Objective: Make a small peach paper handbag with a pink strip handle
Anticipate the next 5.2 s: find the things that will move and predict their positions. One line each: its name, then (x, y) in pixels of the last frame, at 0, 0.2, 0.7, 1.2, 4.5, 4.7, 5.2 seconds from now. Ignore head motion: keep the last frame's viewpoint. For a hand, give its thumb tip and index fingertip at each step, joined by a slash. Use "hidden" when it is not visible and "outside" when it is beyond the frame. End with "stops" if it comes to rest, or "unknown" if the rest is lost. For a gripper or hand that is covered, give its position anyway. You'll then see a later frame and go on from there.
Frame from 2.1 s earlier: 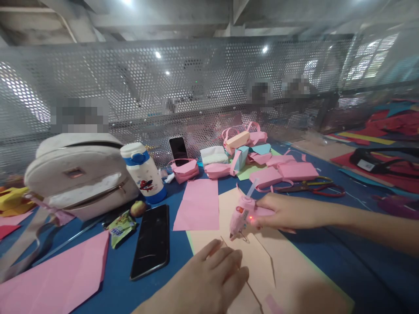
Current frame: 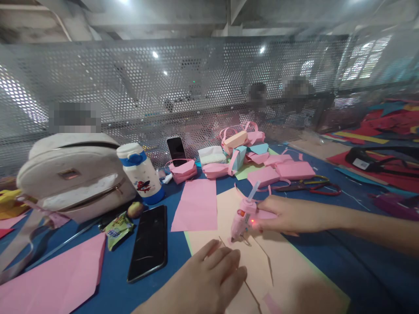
pink hot glue gun: (246, 215) (244, 215) (245, 218) (244, 218) (254, 207) (252, 207) (269, 191)
folded peach paper handbag: (249, 266) (249, 265) (249, 266) (249, 266) hidden (238, 262) (231, 255)
pink paper handle strip: (270, 304) (270, 304) (270, 304) (270, 304) (270, 304) (270, 304) (264, 290)
right hand: (251, 227)/(249, 225) (247, 227)/(250, 231) (252, 229)/(258, 231) (250, 229)/(255, 233) (256, 213)/(262, 227) (257, 210)/(262, 227) (272, 198)/(287, 222)

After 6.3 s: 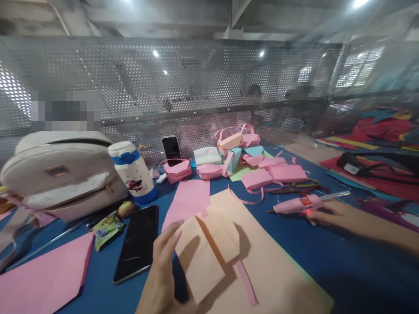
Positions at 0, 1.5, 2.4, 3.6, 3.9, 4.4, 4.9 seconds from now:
folded peach paper handbag: (207, 249) (191, 231) (197, 238) (200, 245) (198, 242) (201, 246) (199, 246)
pink paper handle strip: (246, 282) (233, 266) (223, 248) (223, 252) (222, 250) (228, 256) (226, 253)
left hand: (206, 274)/(181, 230) (193, 254)/(160, 211) (200, 262)/(167, 216) (199, 272)/(168, 227) (200, 271)/(169, 224) (203, 277)/(170, 225) (202, 275)/(169, 223)
right hand: (305, 216)/(312, 226) (232, 227)/(227, 229) (223, 256)/(229, 256) (222, 257)/(221, 249) (219, 255)/(223, 254) (224, 260)/(218, 241) (223, 259)/(223, 246)

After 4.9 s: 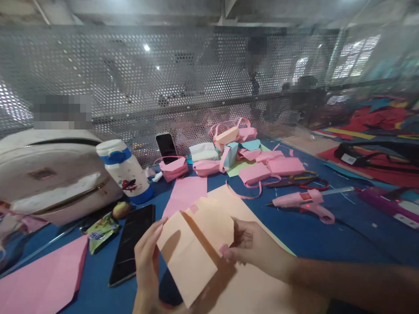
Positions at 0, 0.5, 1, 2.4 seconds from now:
folded peach paper handbag: (196, 245) (196, 245) (201, 240) (207, 249)
pink paper handle strip: (224, 250) (225, 251) (228, 251) (229, 261)
left hand: (199, 274)/(163, 223) (197, 274)/(163, 223) (205, 267)/(172, 216) (207, 280)/(174, 222)
right hand: (220, 258)/(221, 244) (220, 260)/(223, 246) (226, 249)/(244, 245) (238, 264)/(233, 271)

